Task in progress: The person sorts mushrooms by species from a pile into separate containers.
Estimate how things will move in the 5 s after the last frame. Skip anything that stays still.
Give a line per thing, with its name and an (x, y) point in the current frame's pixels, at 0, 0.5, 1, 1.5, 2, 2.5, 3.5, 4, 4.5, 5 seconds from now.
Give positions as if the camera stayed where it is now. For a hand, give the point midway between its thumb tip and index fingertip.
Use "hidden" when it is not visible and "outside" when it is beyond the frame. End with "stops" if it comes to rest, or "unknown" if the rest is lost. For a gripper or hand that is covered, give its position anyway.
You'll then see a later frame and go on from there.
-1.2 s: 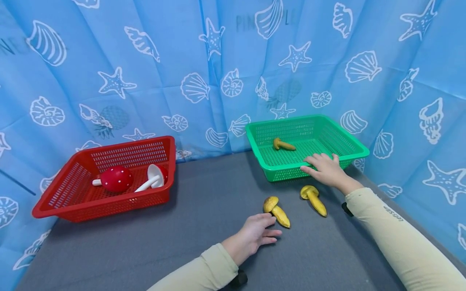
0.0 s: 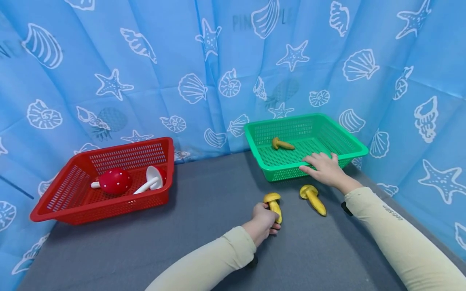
yellow toy mushroom: (274, 206) (269, 202) (266, 198) (263, 192) (264, 181) (266, 170) (267, 151) (266, 149) (269, 149) (283, 164)
left hand: (278, 213) (275, 208) (270, 204) (267, 198) (268, 185) (271, 175) (270, 155) stops

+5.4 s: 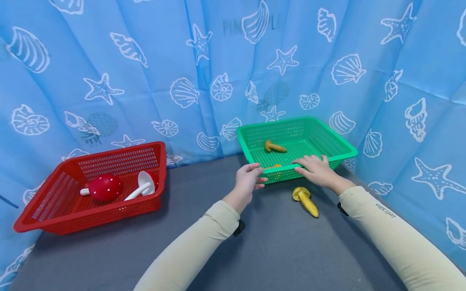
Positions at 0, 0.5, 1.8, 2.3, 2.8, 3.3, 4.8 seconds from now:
yellow toy mushroom: (306, 201) (306, 201) (305, 202) (294, 199) (284, 194) (276, 178) (265, 154)
left hand: (267, 166) (287, 193) (305, 201) (299, 201) (288, 194) (280, 178) (268, 153)

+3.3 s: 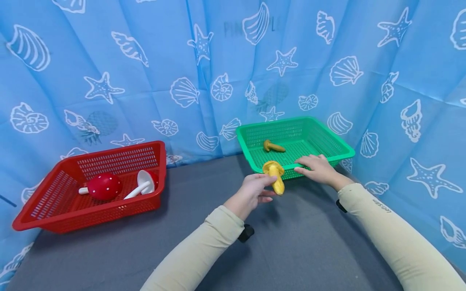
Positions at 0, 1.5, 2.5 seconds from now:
yellow toy mushroom: (276, 177) (265, 153) (260, 150)
left hand: (279, 177) (268, 152) (262, 150)

